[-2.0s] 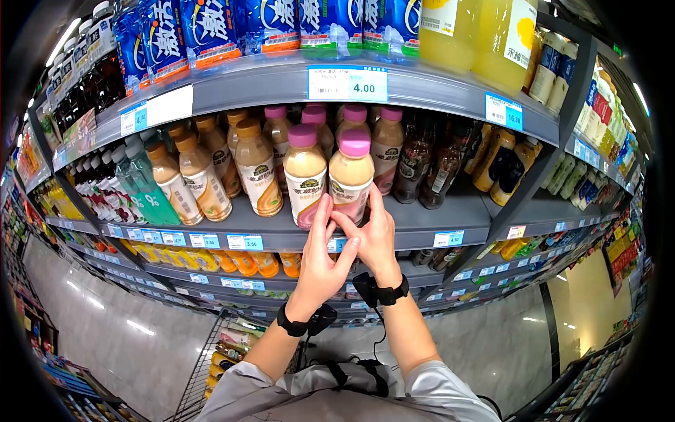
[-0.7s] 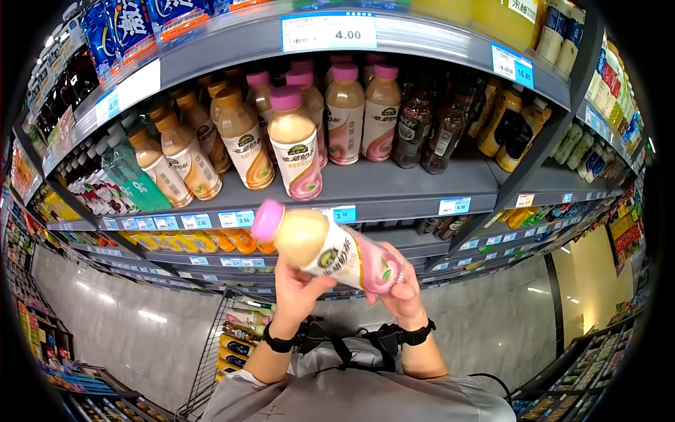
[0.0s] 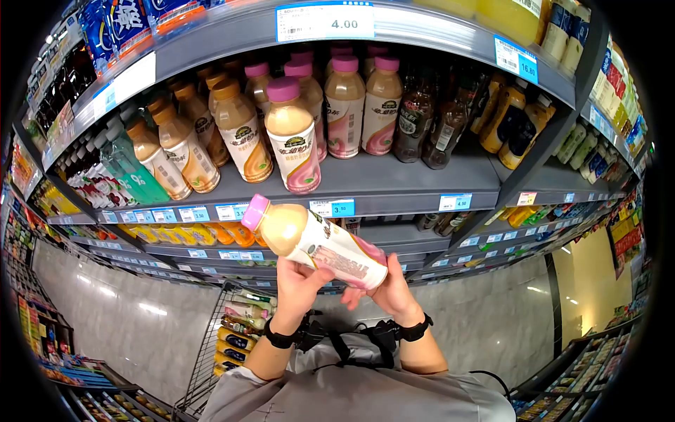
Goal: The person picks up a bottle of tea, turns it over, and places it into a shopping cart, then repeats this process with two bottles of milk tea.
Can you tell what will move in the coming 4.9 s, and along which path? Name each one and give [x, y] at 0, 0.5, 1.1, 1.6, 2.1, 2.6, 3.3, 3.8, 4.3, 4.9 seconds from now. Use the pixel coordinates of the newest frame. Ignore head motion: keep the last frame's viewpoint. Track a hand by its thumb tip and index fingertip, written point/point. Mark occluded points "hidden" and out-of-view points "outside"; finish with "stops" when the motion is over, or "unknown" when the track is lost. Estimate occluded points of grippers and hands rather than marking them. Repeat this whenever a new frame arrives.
pink-capped milk tea bottle: [319, 245] [324, 241] [322, 255] [313, 247] [319, 249] [310, 244] [320, 236] [322, 243] [341, 252] [345, 274]
left hand: [322, 262]/[309, 230] [322, 263]/[315, 231] [314, 277]/[312, 242] [307, 258]/[306, 230] [324, 272]/[312, 235] [304, 253]/[300, 227] [316, 253]/[303, 223] [311, 254]/[296, 221] [341, 272]/[323, 227] [357, 293]/[328, 224]
right hand: [398, 248]/[345, 248] [382, 281]/[366, 245] [391, 270]/[348, 262] [353, 287]/[366, 231] [387, 261]/[357, 247] [357, 279]/[359, 230] [365, 282]/[357, 241] [386, 263]/[337, 258] [362, 297]/[337, 259] [366, 319]/[338, 284]

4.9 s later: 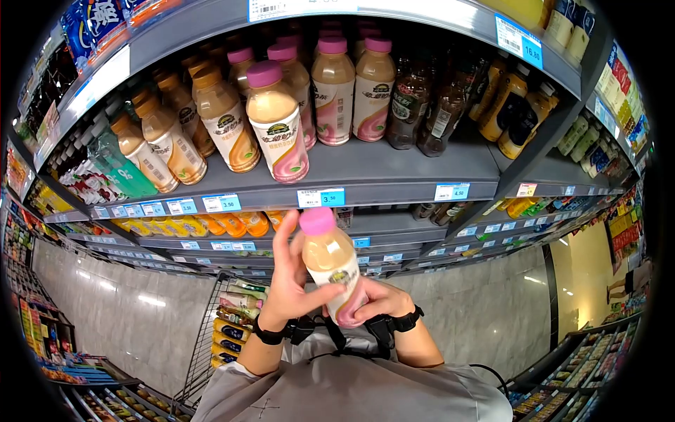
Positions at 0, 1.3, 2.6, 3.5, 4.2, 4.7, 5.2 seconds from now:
pink-capped milk tea bottle: [333, 268] [355, 266] [178, 354] [222, 287] [224, 294] [224, 294] [232, 298]
left hand: [345, 290]/[314, 217] [323, 264]/[320, 255] [200, 348]/[211, 345] [240, 288]/[243, 298] [238, 291]/[236, 293] [238, 298]/[229, 296] [250, 311]/[250, 310]
right hand: [357, 315]/[328, 277] [376, 307]/[356, 250] [219, 363]/[217, 348] [248, 300]/[247, 297] [257, 293]/[256, 295] [257, 293]/[259, 295] [255, 292]/[264, 295]

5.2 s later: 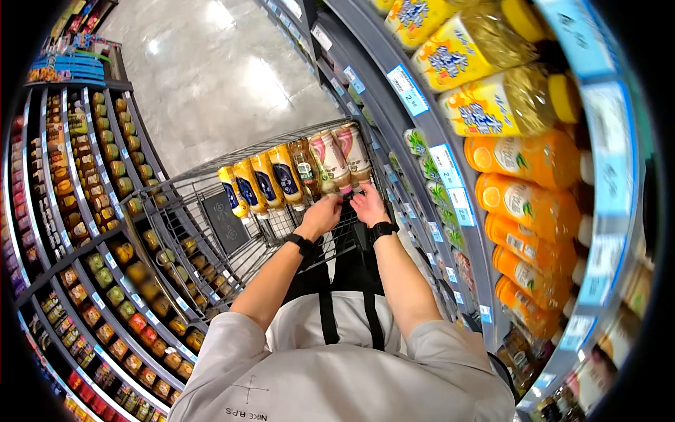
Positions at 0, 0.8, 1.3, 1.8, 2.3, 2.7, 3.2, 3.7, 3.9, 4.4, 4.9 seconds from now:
left hand: [339, 204]/[339, 198] [349, 313]/[352, 299] [452, 393]/[463, 382] outside/[553, 420] unknown
right hand: [362, 180]/[360, 184] [369, 308]/[367, 292] [471, 405]/[476, 395] outside unknown

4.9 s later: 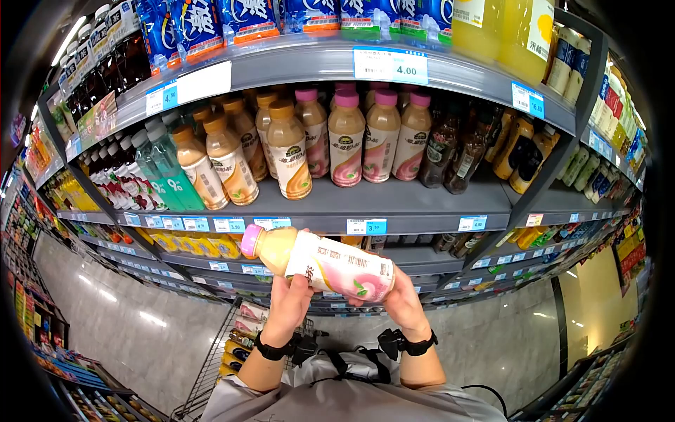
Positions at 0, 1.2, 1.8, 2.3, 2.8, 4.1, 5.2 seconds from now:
pink-capped milk tea bottle: [321, 264] [319, 269] [313, 255] [316, 244] [320, 250] [319, 253] [341, 283]
left hand: [295, 273]/[304, 232] [310, 289]/[306, 248] [303, 267]/[306, 243] [308, 259]/[306, 235] [316, 263]/[299, 233] [321, 279]/[298, 237] [346, 311]/[329, 256]
right hand: [390, 295]/[368, 252] [396, 272]/[346, 286] [350, 292]/[366, 251] [369, 282]/[358, 250] [381, 273]/[353, 258] [378, 292]/[346, 268] [330, 304]/[340, 264]

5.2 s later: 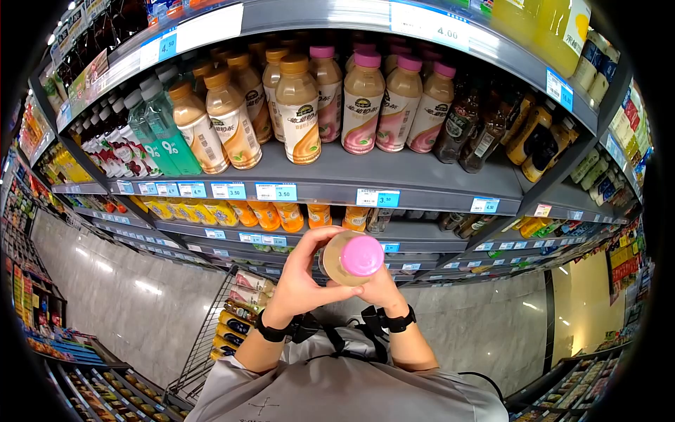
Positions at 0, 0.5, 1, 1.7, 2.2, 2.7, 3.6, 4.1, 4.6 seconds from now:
pink-capped milk tea bottle: [350, 258] [328, 257] [348, 252] [353, 245] [310, 278] [209, 361] [198, 384] [196, 371] [201, 372]
left hand: [357, 291]/[340, 229] [315, 255]/[275, 196] [294, 235]/[318, 225] [288, 230]/[307, 219] [269, 281]/[274, 276] [201, 362]/[206, 356] [238, 389]/[240, 387] [231, 372]/[232, 372] [237, 377]/[235, 375]
right hand: [335, 281]/[348, 237] [348, 317]/[342, 252] [415, 312]/[377, 222] [379, 280]/[376, 237] [341, 286]/[335, 267] [241, 342]/[240, 326] [203, 369]/[208, 366] [213, 373]/[213, 368] [218, 379]/[221, 379]

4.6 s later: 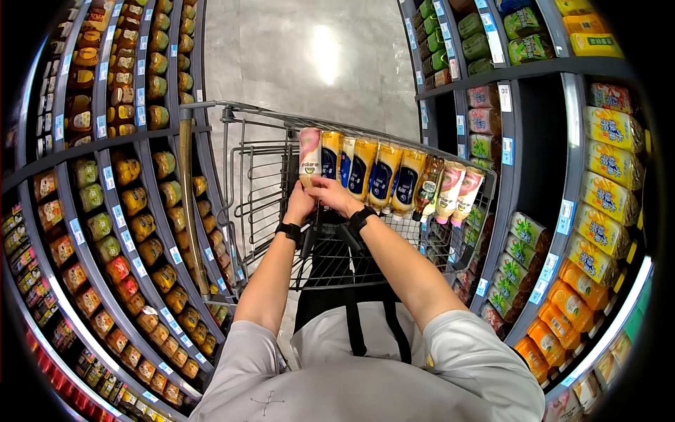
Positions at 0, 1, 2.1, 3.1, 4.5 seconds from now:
pink-capped milk tea bottle: [310, 160] [301, 95] stops
wire shopping cart: [337, 207] [343, 219] [366, 189] [344, 155] [326, 136]
left hand: [310, 187]/[309, 178] [337, 294]/[331, 284] [331, 262]/[324, 253] [318, 240]/[314, 228] [304, 207]/[298, 198]
right hand: [308, 188]/[306, 183] [367, 294]/[372, 282] [365, 267]/[377, 257] [427, 241]/[456, 237] [369, 237]/[383, 218]

